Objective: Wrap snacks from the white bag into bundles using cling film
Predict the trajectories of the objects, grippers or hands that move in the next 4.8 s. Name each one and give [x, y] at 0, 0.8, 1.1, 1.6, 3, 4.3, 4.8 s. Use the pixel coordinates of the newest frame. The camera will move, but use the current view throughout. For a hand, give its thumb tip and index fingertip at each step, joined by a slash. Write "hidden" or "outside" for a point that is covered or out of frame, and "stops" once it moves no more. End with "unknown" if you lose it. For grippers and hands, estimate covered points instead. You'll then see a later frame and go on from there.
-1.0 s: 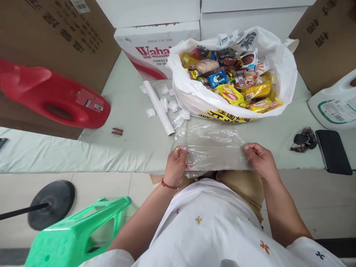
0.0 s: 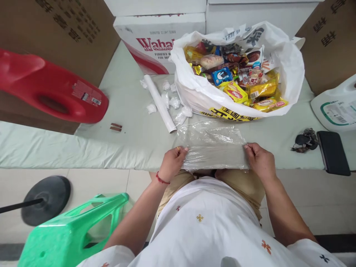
left hand: [188, 148]/[179, 159] [188, 172]/[185, 180] [192, 169]/[189, 179] [189, 171]/[187, 179] [188, 175]/[188, 175] [195, 170]/[192, 173] [191, 177]/[190, 179]
right hand: [246, 147]/[245, 148] [194, 156]/[187, 148] [194, 155]/[187, 148] [194, 155]/[187, 148] [194, 155]/[188, 148] [190, 164]/[188, 148] [191, 163]/[187, 148]

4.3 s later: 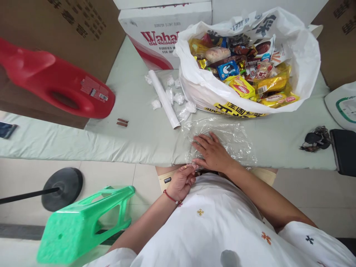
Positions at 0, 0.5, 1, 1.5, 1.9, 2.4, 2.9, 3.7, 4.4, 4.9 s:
left hand: [198, 166]/[195, 168] [195, 172]/[193, 174] [196, 163]/[195, 174] [189, 164]/[187, 168] [192, 159]/[190, 160] [188, 164]/[189, 167] [192, 165]/[196, 167] [186, 164]/[186, 172] [197, 168]/[190, 176] [197, 165]/[193, 163]

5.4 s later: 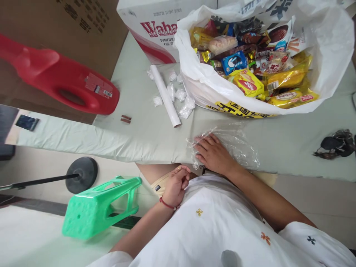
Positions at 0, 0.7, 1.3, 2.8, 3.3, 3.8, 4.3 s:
clear cling film sheet: [225, 148] [224, 147] [222, 147] [209, 147] stops
left hand: [189, 171]/[188, 172] [197, 162]/[194, 170] [182, 171]/[181, 177] [185, 129]/[185, 139] [174, 130]/[176, 135] [175, 138]/[177, 143] [172, 141]/[174, 149]
right hand: [196, 155]/[193, 147] [196, 155]/[192, 147] [195, 154]/[193, 143] [208, 134]/[199, 116] [207, 133]/[197, 126] [209, 132]/[201, 125] [209, 132]/[202, 126]

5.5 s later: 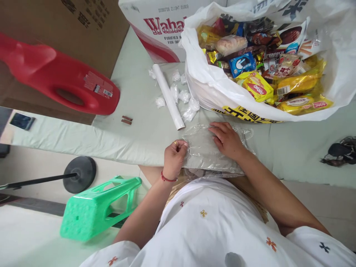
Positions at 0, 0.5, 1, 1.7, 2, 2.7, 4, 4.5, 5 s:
clear cling film sheet: [211, 151] [213, 151] [212, 150] [210, 151] [215, 153] [215, 150] [221, 151] stops
left hand: [189, 144]/[187, 147] [191, 141]/[183, 154] [180, 137]/[176, 145] [177, 144]/[176, 151] [201, 133]/[200, 130] [189, 116]/[189, 121] [216, 149]/[212, 130] [215, 149]/[211, 131] [212, 142]/[209, 127]
right hand: [215, 137]/[206, 130] [214, 136]/[206, 130] [215, 137]/[206, 132] [216, 139]/[204, 133] [217, 140]/[206, 133] [220, 138]/[212, 128] [249, 132]/[252, 133] [250, 133]/[249, 133] [267, 123]/[264, 125]

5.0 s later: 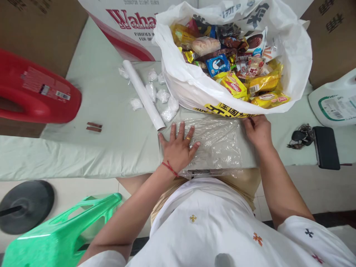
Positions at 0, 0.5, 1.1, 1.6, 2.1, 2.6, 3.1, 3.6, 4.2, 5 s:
right hand: [244, 119]/[242, 121] [234, 131]/[237, 136] [241, 144]/[242, 142] [247, 157]/[249, 156] [250, 175]/[243, 173] [256, 184]/[254, 187] [221, 177]/[219, 172] [219, 186]/[217, 174] [214, 190]/[211, 175] [209, 198]/[215, 201]

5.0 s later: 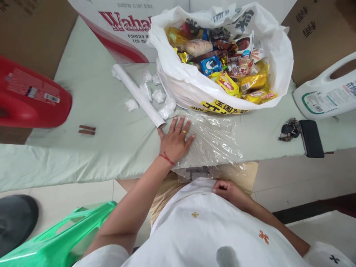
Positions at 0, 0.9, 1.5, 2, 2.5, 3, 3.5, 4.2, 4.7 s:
yellow wafer packet: [225, 83] [225, 83] [275, 39] [204, 138] [208, 134] stops
white snack packet with orange print: [258, 54] [258, 54] [258, 54] [258, 54] [254, 51] [257, 45] [258, 55] [218, 126] [203, 140]
right hand: [210, 192]/[216, 196] [256, 59]/[258, 48] [279, 52]/[275, 42] [200, 159]/[197, 142] [252, 53]/[256, 55] [264, 51]/[272, 52] [250, 57]/[262, 50] [230, 136]/[214, 130] [203, 162]/[198, 155]

